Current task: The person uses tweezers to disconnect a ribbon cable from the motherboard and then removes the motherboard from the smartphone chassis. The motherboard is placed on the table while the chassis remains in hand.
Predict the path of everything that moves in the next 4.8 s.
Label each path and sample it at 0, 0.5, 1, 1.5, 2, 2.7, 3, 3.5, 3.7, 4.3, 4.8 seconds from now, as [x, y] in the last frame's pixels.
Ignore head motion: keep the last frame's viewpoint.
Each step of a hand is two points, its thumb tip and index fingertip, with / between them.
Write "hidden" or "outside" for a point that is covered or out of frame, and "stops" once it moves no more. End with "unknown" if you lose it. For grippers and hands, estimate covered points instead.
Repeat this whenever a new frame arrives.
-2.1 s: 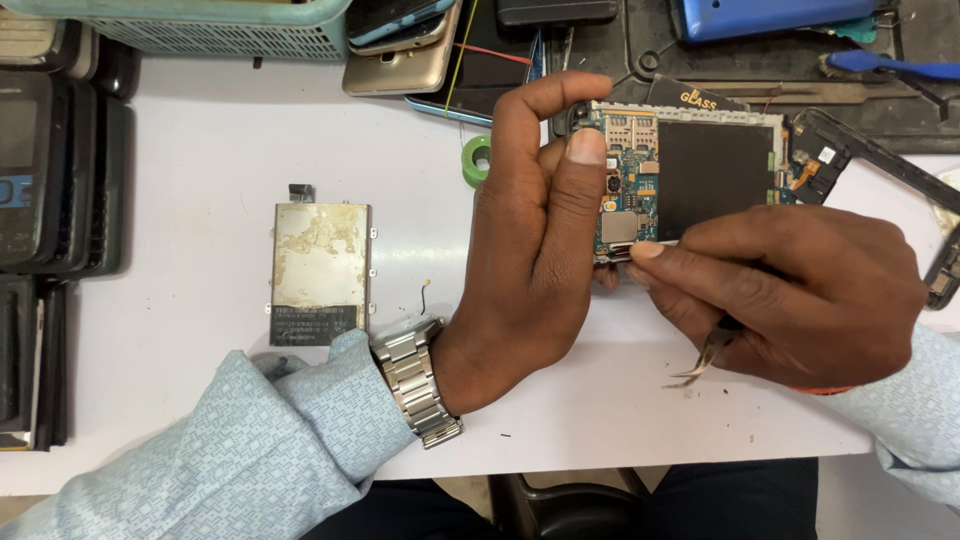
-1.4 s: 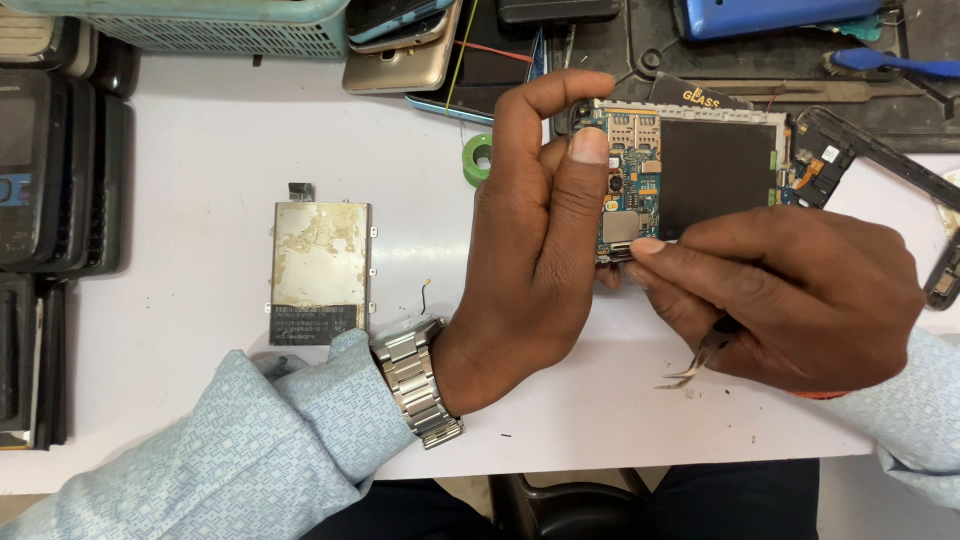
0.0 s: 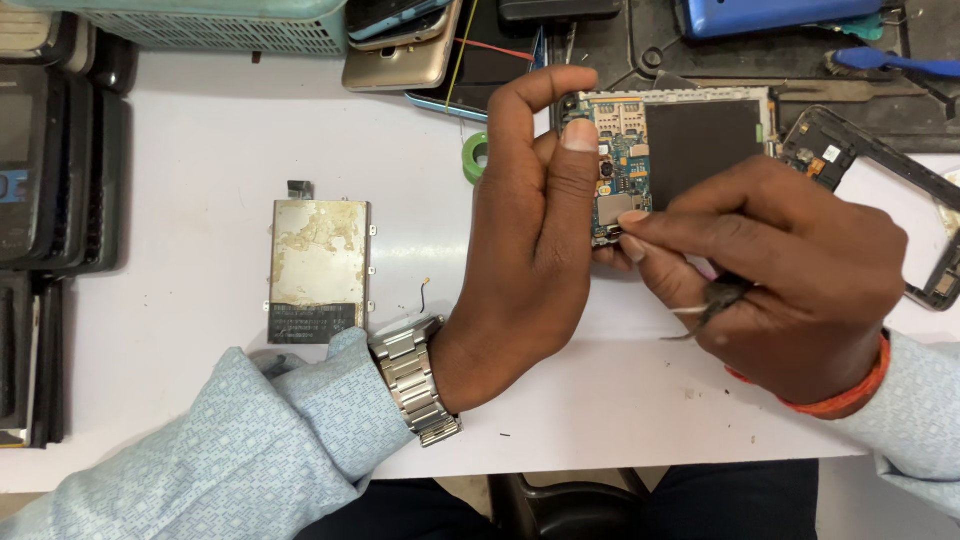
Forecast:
opened smartphone chassis: [672, 159] [671, 163] [672, 163] [675, 117] [703, 187] [612, 273] [625, 287] [612, 308] [612, 308] [598, 271] [590, 270]
blue phone motherboard: [621, 168] [627, 173] [626, 169] [608, 147] [646, 183] [590, 194] [583, 216] [553, 254] [553, 254] [546, 215] [541, 212]
curved-tip tweezers: [717, 300] [740, 295] [710, 324] [746, 268] [900, 178] [714, 225] [714, 244] [696, 282] [634, 263] [608, 199] [592, 198]
left hand: [586, 137]/[586, 97] [585, 143]/[590, 89] [579, 137]/[589, 87] [569, 134]/[569, 69] [596, 132]/[654, 89] [582, 63]/[584, 137] [597, 55]/[548, 132] outside/[492, 35] outside/[447, 65] [606, 322]/[565, 287] [596, 317]/[551, 270]
right hand: [629, 247]/[641, 215] [642, 250]/[658, 214] [634, 252]/[651, 234] [648, 229]/[694, 177] [766, 143]/[819, 82] [638, 241]/[634, 216] [636, 260]/[641, 232] [617, 285]/[608, 204] [606, 289]/[541, 219] [567, 229]/[526, 160] [551, 227]/[502, 148]

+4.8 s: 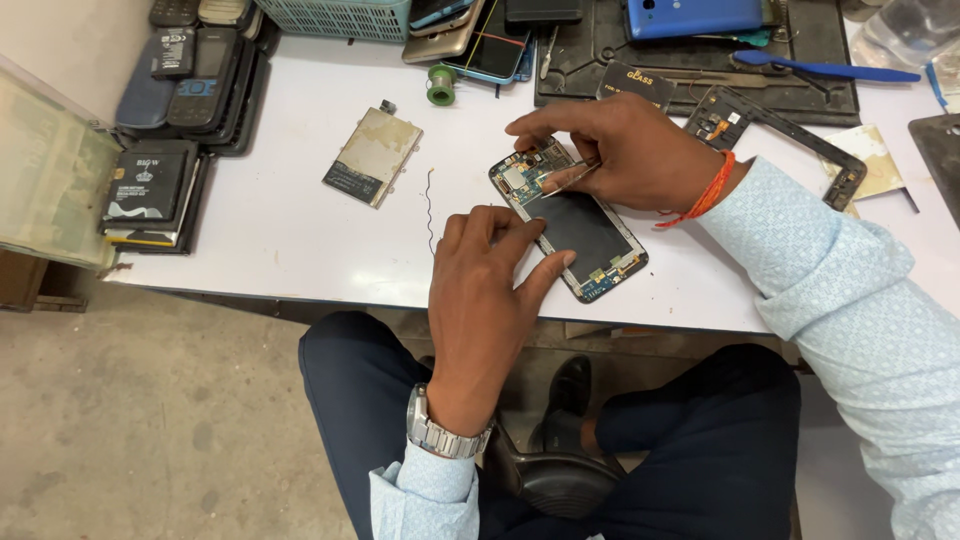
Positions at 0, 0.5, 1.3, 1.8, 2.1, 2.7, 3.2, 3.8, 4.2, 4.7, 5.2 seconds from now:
opened smartphone chassis: [569, 219] [567, 220] [570, 221] [569, 220] [569, 217] [578, 230] [588, 220] [580, 216] [579, 224] [578, 223] [563, 215]
blue phone motherboard: [533, 172] [524, 175] [525, 174] [527, 173] [526, 172] [534, 183] [554, 166] [551, 166] [550, 172] [551, 171] [542, 169]
curved-tip tweezers: [576, 174] [568, 197] [565, 195] [567, 192] [568, 190] [584, 205] [617, 201] [632, 220] [633, 232] [632, 236] [624, 235]
left hand: [573, 260]/[540, 222] [567, 248]/[475, 179] [567, 251]/[487, 171] [568, 250]/[479, 171] [569, 247]/[479, 171] [481, 175]/[491, 133] [490, 173]/[512, 136] [529, 180]/[543, 116] [524, 187]/[537, 120] [526, 186]/[536, 119] [524, 210]/[539, 119]
right hand: [545, 199]/[508, 130] [583, 183]/[523, 143] [561, 178]/[518, 145] [558, 178]/[511, 134] [559, 179]/[512, 129] [582, 193]/[519, 144] [592, 187]/[543, 124] [591, 192]/[548, 141] [597, 199]/[547, 148] [591, 195]/[549, 150] [568, 206]/[551, 154]

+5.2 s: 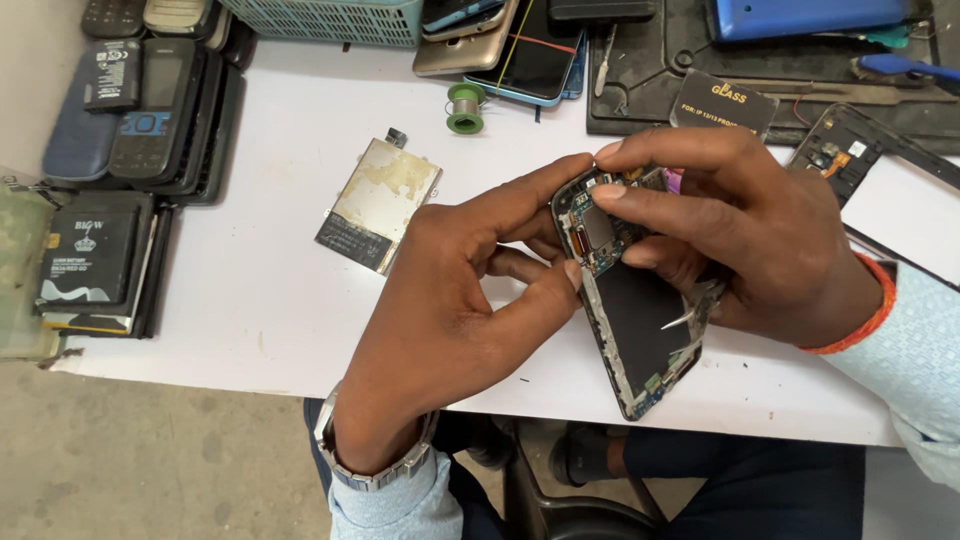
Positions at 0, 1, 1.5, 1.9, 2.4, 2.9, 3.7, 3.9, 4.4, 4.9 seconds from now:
opened smartphone chassis: [630, 289] [610, 258] [613, 259] [616, 259] [617, 260] [619, 257] [645, 241] [657, 245] stops
blue phone motherboard: [603, 229] [594, 199] [589, 195] [591, 196] [601, 215] [616, 229] [650, 234] [663, 244] stops
curved-tip tweezers: [702, 303] [734, 257] [756, 294] [759, 293] [765, 299] [767, 301] [783, 294] [783, 294] [761, 293] [765, 290]
left hand: [574, 273]/[593, 151] [545, 253]/[548, 153] [526, 242]/[530, 151] [533, 242]/[537, 150] [517, 263]/[544, 170] [532, 272]/[555, 192] [612, 308]/[604, 249] [621, 322]/[619, 239] [613, 324]/[632, 228] [616, 323]/[638, 229]
right hand: [623, 254]/[609, 197] [631, 233]/[671, 93] [652, 235]/[665, 111] [658, 235]/[673, 114] [656, 242]/[702, 142] [668, 264]/[720, 158] [672, 280]/[743, 166] [668, 261]/[756, 180] [667, 259]/[746, 186] [680, 250]/[750, 180]

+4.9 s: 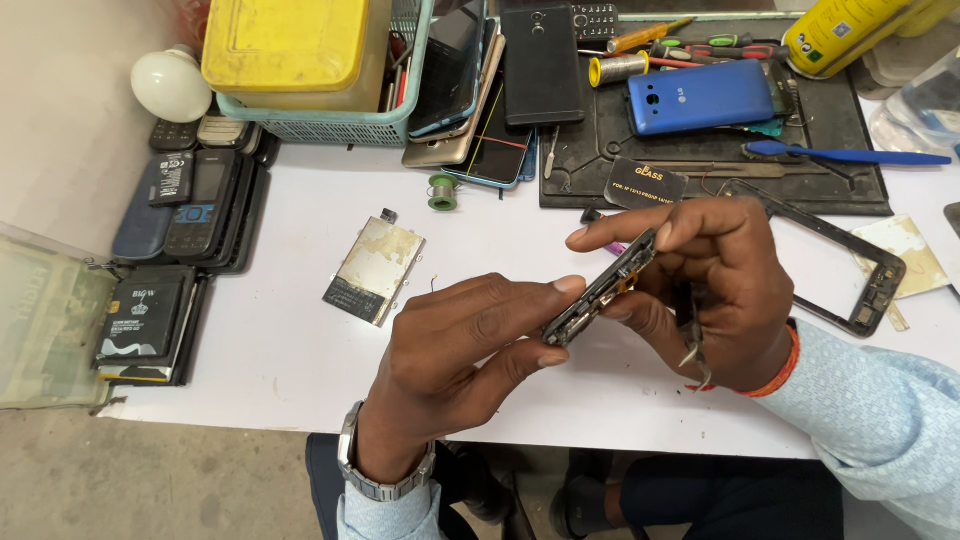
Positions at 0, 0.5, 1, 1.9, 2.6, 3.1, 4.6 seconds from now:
opened smartphone chassis: [600, 291] [596, 288] [582, 316] [582, 335] [580, 339] [576, 344] [604, 327]
blue phone motherboard: [606, 293] [601, 290] [573, 267] [574, 273] [572, 278] [569, 282] [597, 279]
curved-tip tweezers: [690, 327] [687, 330] [691, 289] [661, 289] [658, 291] [651, 303] [704, 263]
left hand: [571, 360]/[576, 281] [565, 354]/[565, 276] [553, 310]/[546, 224] [562, 313]/[553, 225] [558, 315]/[551, 228] [551, 317]/[551, 232] [545, 299]/[632, 294]
right hand: [623, 297]/[667, 240] [615, 298]/[669, 235] [611, 249]/[635, 222] [599, 239]/[602, 221] [594, 263]/[590, 227] [596, 263]/[588, 227] [629, 222]/[620, 216]

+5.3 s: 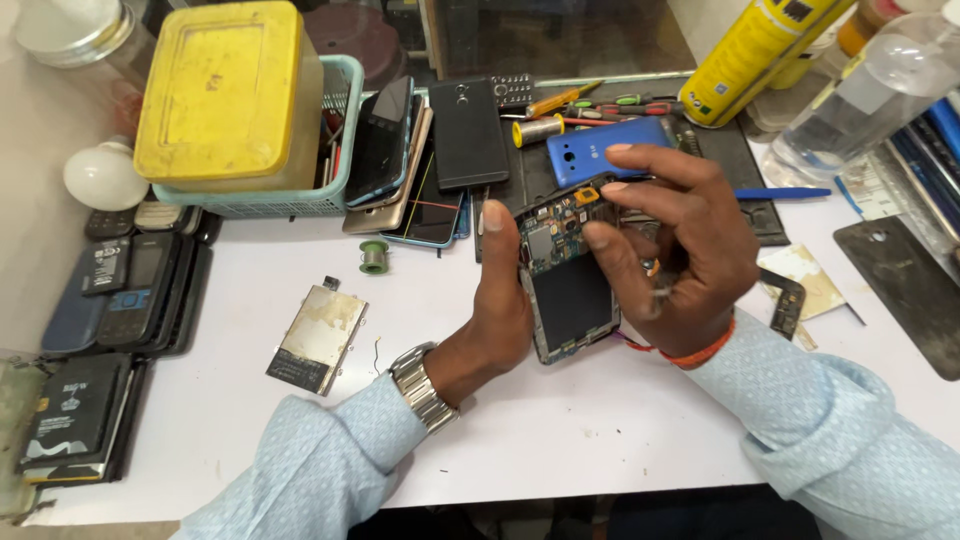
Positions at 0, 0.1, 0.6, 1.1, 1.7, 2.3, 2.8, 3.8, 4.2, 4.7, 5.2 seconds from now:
opened smartphone chassis: [569, 274] [559, 293] [564, 308] [566, 310] [561, 312] [563, 310] [564, 309] [577, 310] [569, 304] [571, 318] [559, 332]
blue phone motherboard: [558, 233] [553, 252] [560, 270] [562, 275] [565, 282] [572, 283] [573, 291] [582, 305] [576, 273] [581, 276] [575, 281]
curved-tip tweezers: [660, 288] [652, 308] [653, 317] [657, 318] [653, 311] [645, 314] [643, 320] [652, 337] [660, 314] [647, 317] [634, 323]
left hand: [488, 211]/[591, 210] [482, 232]/[577, 221] [497, 241]/[593, 254] [504, 245]/[597, 253] [514, 252]/[614, 283] [510, 261]/[624, 254] [508, 279]/[617, 276] [500, 310]/[630, 260] [513, 242]/[629, 257] [540, 232]/[638, 250] [539, 240]/[618, 300]
right hand: [591, 221]/[622, 189] [575, 248]/[608, 195] [579, 268]/[596, 233] [587, 270]/[602, 229] [568, 283]/[605, 234] [555, 314]/[603, 237] [560, 330]/[612, 248] [566, 361]/[627, 274] [567, 299]/[619, 233] [574, 270]/[590, 240] [553, 312]/[582, 240]

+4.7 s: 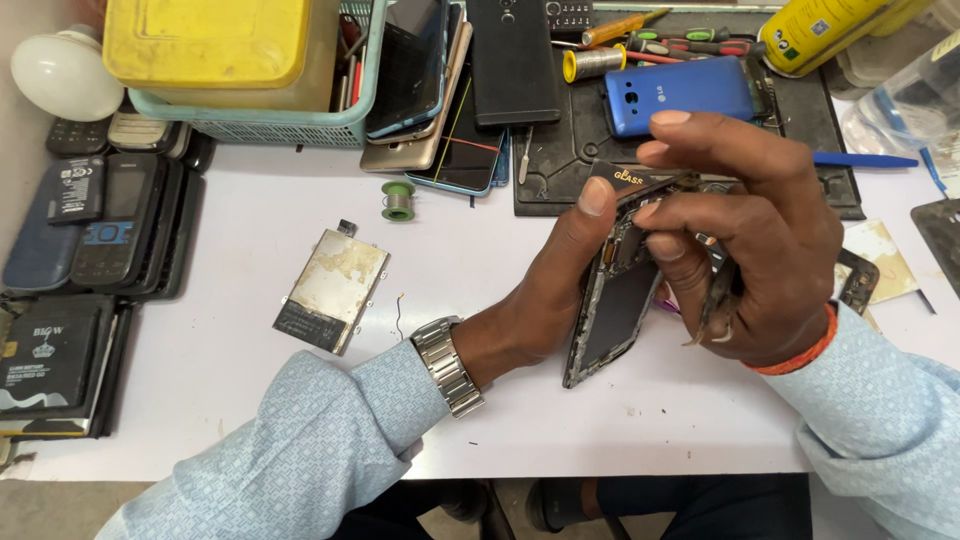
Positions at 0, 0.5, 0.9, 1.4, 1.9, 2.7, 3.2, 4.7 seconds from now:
opened smartphone chassis: [617, 287] [604, 301] [609, 294] [605, 303] stops
curved-tip tweezers: [715, 294] [704, 301] [796, 161] [730, 197] [719, 313] stops
left hand: [591, 186]/[690, 214] [594, 196]/[659, 268] [600, 177]/[704, 253] [595, 180]/[691, 261] [606, 185]/[672, 258] [609, 175]/[669, 275] [600, 174]/[667, 276] [604, 175]/[678, 268]
right hand: [636, 234]/[654, 200] [606, 280]/[652, 199] [716, 164]/[754, 113] [732, 222]/[702, 168] [618, 319]/[650, 209] [616, 298]/[670, 211] [610, 297]/[664, 210] [618, 295]/[668, 207]

